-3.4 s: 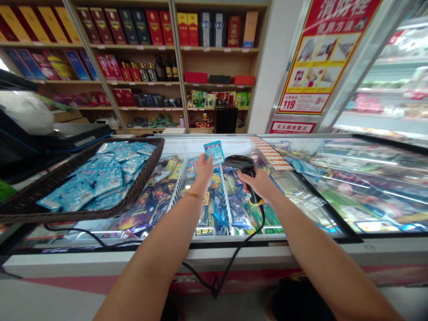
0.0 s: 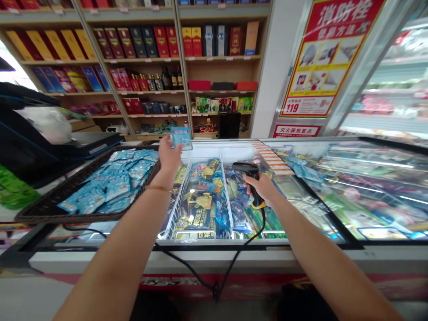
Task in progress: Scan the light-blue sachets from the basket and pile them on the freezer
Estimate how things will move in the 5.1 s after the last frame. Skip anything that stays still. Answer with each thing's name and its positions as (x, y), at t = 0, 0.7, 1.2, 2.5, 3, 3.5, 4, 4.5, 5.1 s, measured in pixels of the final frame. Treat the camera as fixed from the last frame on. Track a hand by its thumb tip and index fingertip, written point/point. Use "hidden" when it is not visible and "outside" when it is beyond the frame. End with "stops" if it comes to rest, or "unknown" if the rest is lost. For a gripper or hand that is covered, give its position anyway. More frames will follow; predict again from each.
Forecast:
black and yellow barcode scanner: (251, 176) (250, 174) (250, 175) (358, 178) (307, 169) (243, 165) (239, 175) stops
light-blue sachet: (181, 137) (219, 158) (220, 158) (301, 162) hidden hidden hidden hidden hidden
left hand: (189, 147)/(183, 142) (220, 163)/(216, 161) (219, 164)/(217, 161) (305, 167)/(301, 164) (258, 157)/(254, 153) (150, 146)/(145, 142) (130, 154)/(124, 157) (144, 158)/(125, 155) (175, 131)/(173, 130)
right hand: (241, 176)/(246, 180) (242, 178)/(246, 182) (242, 179)/(246, 184) (341, 175)/(347, 179) (295, 169)/(300, 174) (232, 165)/(238, 168) (229, 177)/(234, 179) stops

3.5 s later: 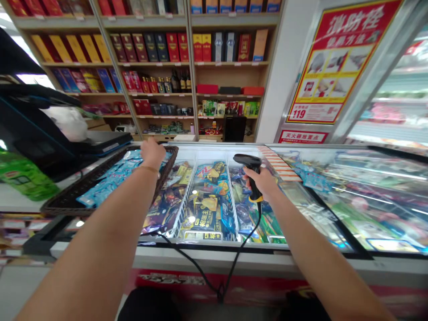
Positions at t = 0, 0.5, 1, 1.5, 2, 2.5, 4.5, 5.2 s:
black and yellow barcode scanner: (253, 169) (248, 179) (248, 178) (251, 179) (250, 180) (248, 180) (276, 173) (250, 179)
light-blue sachet: hidden hidden hidden (191, 131) (225, 164) (220, 164) hidden hidden
left hand: (162, 147)/(157, 143) (143, 153)/(137, 157) (156, 158)/(138, 154) (188, 134)/(185, 133) (225, 166)/(223, 165) (221, 165)/(219, 165) (223, 153)/(220, 151) (151, 159)/(143, 155)
right hand: (242, 169)/(247, 173) (238, 181)/(243, 183) (239, 181)/(244, 183) (240, 180)/(246, 184) (240, 181)/(245, 183) (240, 183)/(245, 187) (265, 173)/(272, 176) (241, 180)/(246, 184)

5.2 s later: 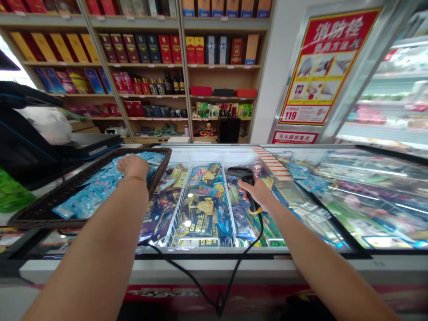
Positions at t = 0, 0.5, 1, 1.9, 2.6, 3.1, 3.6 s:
black and yellow barcode scanner: (246, 180) (246, 181) (247, 180) (247, 179) (253, 179) (339, 182) (314, 181)
light-blue sachet: hidden hidden (181, 142) (214, 164) (219, 166) (292, 168) hidden
left hand: (141, 162)/(133, 158) (142, 163)/(128, 158) (175, 145)/(174, 144) (213, 168)/(209, 167) (219, 171)/(215, 171) (294, 171)/(290, 171) (253, 155)/(251, 154)
right hand: (237, 182)/(242, 185) (238, 183)/(243, 185) (237, 181)/(242, 184) (239, 183)/(243, 186) (244, 180)/(249, 182) (322, 181)/(327, 186) (300, 180)/(306, 185)

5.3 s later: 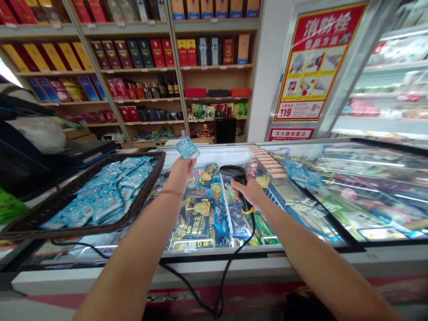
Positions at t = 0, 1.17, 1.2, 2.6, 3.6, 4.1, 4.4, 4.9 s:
black and yellow barcode scanner: (239, 179) (237, 179) (237, 179) (361, 179) (240, 179) stops
light-blue sachet: (187, 149) (204, 166) (204, 166) hidden hidden hidden hidden hidden
light-blue sachet: hidden hidden hidden hidden hidden hidden (152, 146) (198, 177)
left hand: (193, 159)/(186, 155) (204, 169)/(201, 171) (204, 169)/(201, 171) (303, 171)/(298, 166) (143, 162)/(131, 159) (142, 160)/(137, 166) (146, 147)/(145, 149) (189, 159)/(197, 166)
right hand: (229, 182)/(234, 184) (228, 186)/(232, 189) (228, 186)/(232, 189) (343, 179)/(348, 184) (230, 183)/(235, 184) stops

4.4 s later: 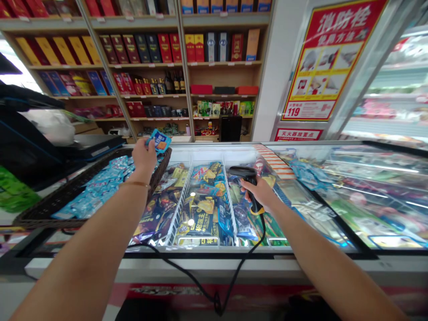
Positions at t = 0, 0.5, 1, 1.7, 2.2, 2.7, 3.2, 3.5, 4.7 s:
black and yellow barcode scanner: (248, 180) (250, 179) (249, 179) (247, 179) (248, 178) (343, 179) (368, 184) (311, 174) (246, 176)
light-blue sachet: (159, 142) (204, 174) (209, 171) (214, 164) (214, 164) (282, 165) hidden hidden hidden
left hand: (153, 142)/(152, 145) (195, 155)/(203, 163) (207, 168)/(207, 168) (212, 166)/(210, 166) (215, 170)/(212, 172) (276, 169)/(272, 166) (296, 168)/(294, 163) (246, 157)/(247, 153) (151, 154)/(146, 147)
right hand: (238, 182)/(243, 184) (240, 181)/(244, 183) (240, 182)/(244, 183) (238, 185)/(242, 187) (240, 182)/(245, 184) (328, 178)/(335, 182) (348, 183)/(355, 189) (298, 173)/(303, 178) (236, 178)/(242, 181)

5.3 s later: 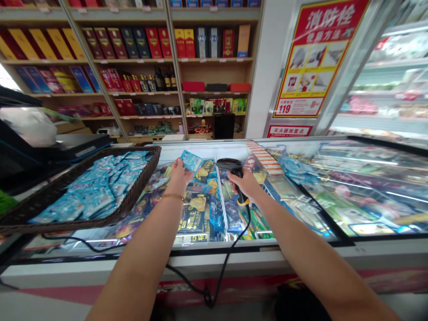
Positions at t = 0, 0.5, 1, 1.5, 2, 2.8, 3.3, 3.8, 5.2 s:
black and yellow barcode scanner: (235, 172) (233, 172) (232, 173) (230, 172) (230, 172) (333, 175) (337, 173) (247, 162) (236, 172)
light-blue sachet: (191, 161) (193, 168) (192, 164) (193, 155) (194, 156) (272, 158) hidden hidden hidden
left hand: (180, 155)/(180, 154) (192, 166)/(190, 161) (189, 161)/(187, 162) (194, 160)/(191, 158) (196, 160)/(191, 158) (276, 161)/(272, 161) (285, 160)/(282, 157) unknown
right hand: (226, 174)/(231, 176) (224, 176)/(230, 178) (223, 178)/(228, 180) (221, 180)/(227, 181) (222, 180)/(227, 182) (317, 174)/(322, 180) (320, 172)/(326, 177) (237, 164)/(243, 166) (228, 176)/(232, 178)

